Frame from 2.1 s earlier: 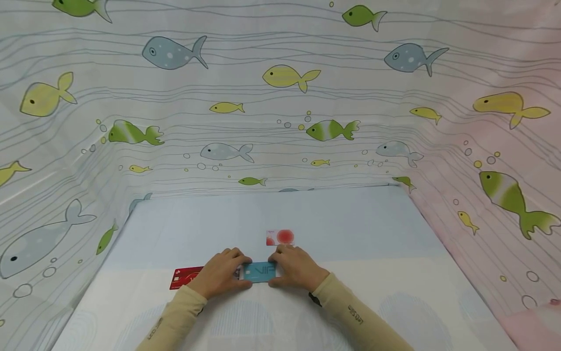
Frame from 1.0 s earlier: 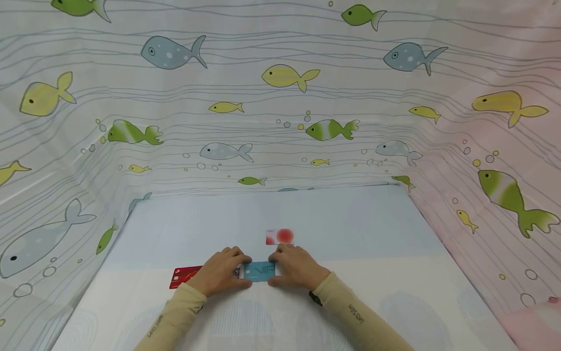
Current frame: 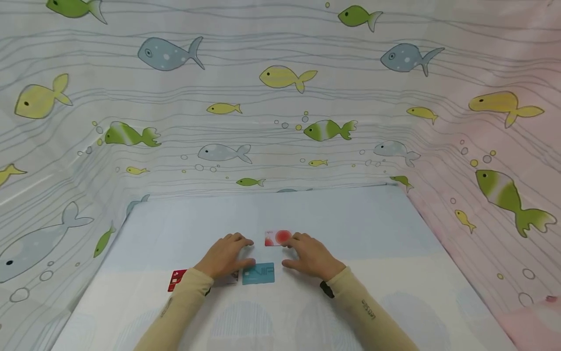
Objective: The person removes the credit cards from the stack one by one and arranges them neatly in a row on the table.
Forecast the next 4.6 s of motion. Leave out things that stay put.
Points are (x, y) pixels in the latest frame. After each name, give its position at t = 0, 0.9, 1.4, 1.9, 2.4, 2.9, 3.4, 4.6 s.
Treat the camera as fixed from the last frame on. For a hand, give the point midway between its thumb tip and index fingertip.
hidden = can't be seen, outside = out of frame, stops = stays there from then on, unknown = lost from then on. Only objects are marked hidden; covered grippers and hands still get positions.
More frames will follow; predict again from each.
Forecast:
left hand: (248, 255) (265, 238) (265, 239) (265, 239) (265, 239) (266, 239) (266, 239) (271, 240)
right hand: (278, 257) (289, 244) (284, 240) (282, 240) (282, 239) (282, 240) (282, 239) (289, 241)

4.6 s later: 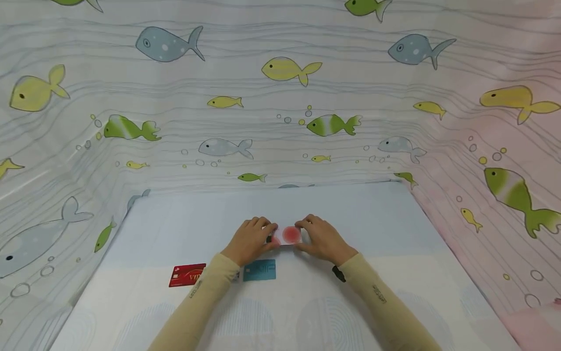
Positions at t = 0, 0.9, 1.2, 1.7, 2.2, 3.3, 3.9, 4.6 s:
white card with red circle: (287, 235) (292, 251) (294, 255) (296, 262) (297, 267) stops
left hand: (273, 237) (278, 253) (280, 257) (282, 263) (282, 269) (281, 268) (278, 262) (267, 241)
right hand: (291, 238) (296, 254) (299, 260) (300, 266) (301, 270) (301, 270) (303, 267) (307, 260)

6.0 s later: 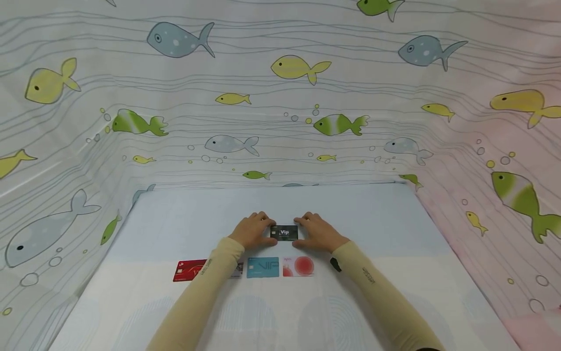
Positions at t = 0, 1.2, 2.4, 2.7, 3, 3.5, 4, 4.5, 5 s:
black VIP card: (284, 233) (284, 232) (283, 231) (284, 232) (285, 232) (288, 234) (294, 239) (303, 242) (313, 245)
left hand: (271, 234) (271, 234) (270, 233) (270, 232) (272, 235) (275, 237) (280, 243) (288, 245) (299, 248)
right hand: (288, 233) (286, 235) (286, 233) (287, 234) (289, 237) (293, 239) (299, 243) (308, 246) (319, 250)

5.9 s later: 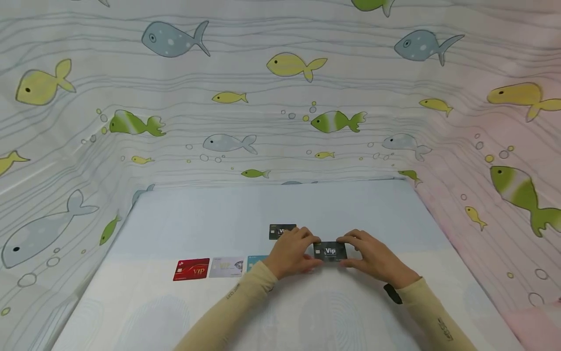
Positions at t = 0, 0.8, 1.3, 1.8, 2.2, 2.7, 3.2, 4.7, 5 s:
left hand: (316, 253) (318, 261) (318, 262) (317, 261) (317, 261) (317, 262) (317, 260) (272, 230) (268, 230)

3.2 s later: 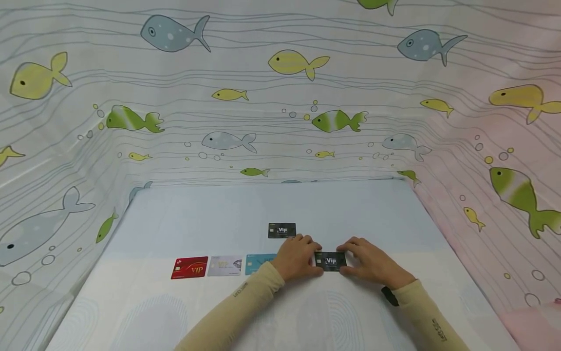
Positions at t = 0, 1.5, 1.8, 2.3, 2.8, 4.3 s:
left hand: (316, 260) (271, 229) stops
right hand: (335, 262) (336, 249) (336, 245) (317, 238) (294, 233) (284, 234)

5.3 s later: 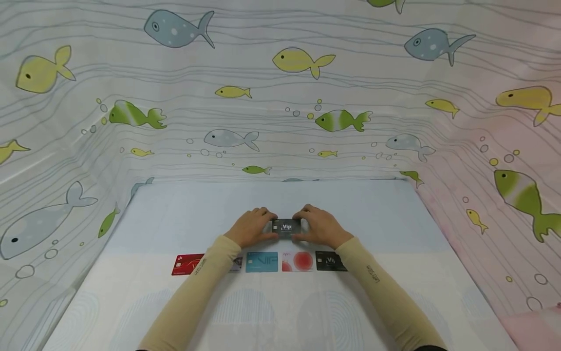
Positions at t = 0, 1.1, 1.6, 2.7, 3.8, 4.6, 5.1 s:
black VIP card: (287, 226) (298, 233) (306, 237) (333, 251) (358, 252) (365, 259) (365, 260)
left hand: (272, 228) (284, 237) (293, 241) (319, 253) (345, 254) (351, 262) (350, 262)
right hand: (288, 230) (301, 237) (310, 241) (337, 255) (362, 255) (370, 263) (369, 263)

